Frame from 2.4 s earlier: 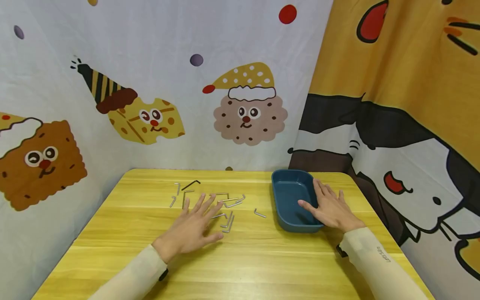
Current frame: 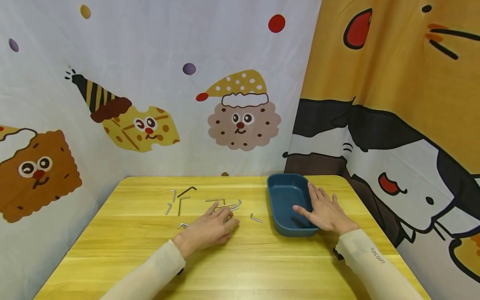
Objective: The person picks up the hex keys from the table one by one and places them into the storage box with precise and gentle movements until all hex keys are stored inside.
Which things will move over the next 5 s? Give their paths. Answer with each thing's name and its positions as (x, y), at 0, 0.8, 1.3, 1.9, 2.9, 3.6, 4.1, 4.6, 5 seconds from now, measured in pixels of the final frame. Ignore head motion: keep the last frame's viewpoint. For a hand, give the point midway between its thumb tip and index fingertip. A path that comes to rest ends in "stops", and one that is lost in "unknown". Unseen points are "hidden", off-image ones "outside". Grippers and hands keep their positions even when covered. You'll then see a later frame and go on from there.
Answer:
left hand: (235, 230) (249, 218) (262, 212) (277, 208) (296, 203) (300, 200) (288, 196) (265, 195) (252, 202)

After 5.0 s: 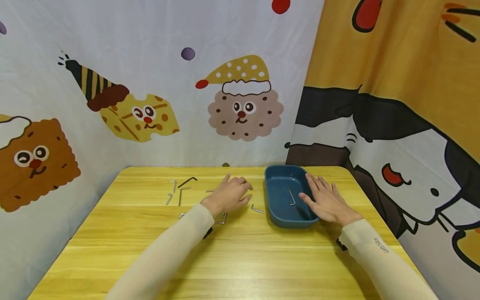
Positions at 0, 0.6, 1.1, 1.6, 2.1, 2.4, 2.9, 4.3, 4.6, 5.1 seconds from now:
left hand: (253, 194) (254, 210) (261, 211) (263, 209) (256, 210) (255, 209) (253, 204) (276, 188) (284, 184) (293, 180)

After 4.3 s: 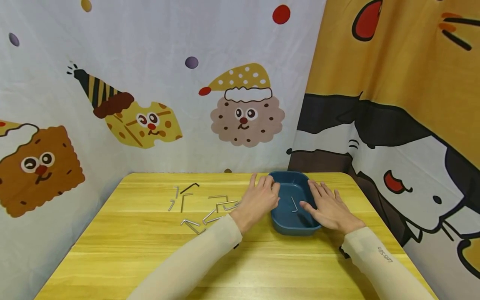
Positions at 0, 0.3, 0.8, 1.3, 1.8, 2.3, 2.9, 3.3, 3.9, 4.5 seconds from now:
left hand: (278, 193) (285, 190) (294, 186) (303, 188) (303, 188) (290, 191) (267, 197) (253, 199) (234, 203) (229, 218)

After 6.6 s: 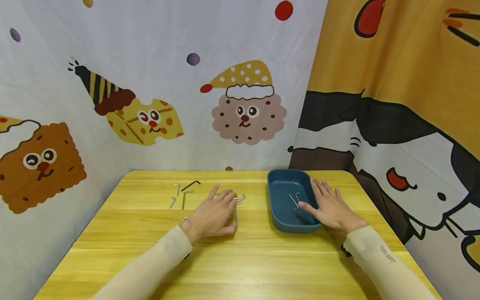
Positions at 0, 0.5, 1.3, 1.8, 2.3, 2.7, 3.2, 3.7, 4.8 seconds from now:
silver hex key: (236, 215) (247, 212) (266, 204) (276, 197) (279, 192) (282, 190) (289, 190) hidden (289, 202)
left hand: (237, 215) (247, 211) (266, 201) (276, 197) (279, 192) (283, 189) (291, 187) (295, 189) (276, 187)

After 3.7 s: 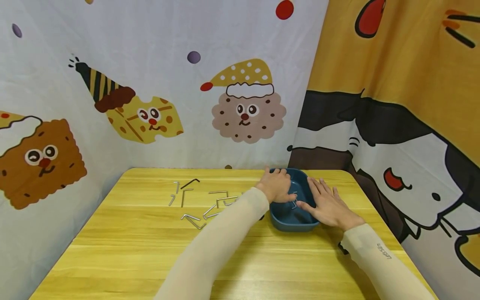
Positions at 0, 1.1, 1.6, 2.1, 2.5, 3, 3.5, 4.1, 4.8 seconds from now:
left hand: (294, 187) (274, 185) (253, 186) (234, 192) (226, 197) (217, 197) stops

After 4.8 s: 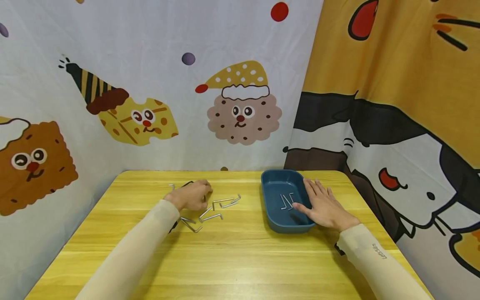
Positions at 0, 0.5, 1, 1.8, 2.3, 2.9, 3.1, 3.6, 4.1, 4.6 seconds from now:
left hand: (210, 199) (210, 201) (214, 193) (236, 193) (249, 193) (268, 195) (274, 196) (282, 197) (288, 197) (292, 193)

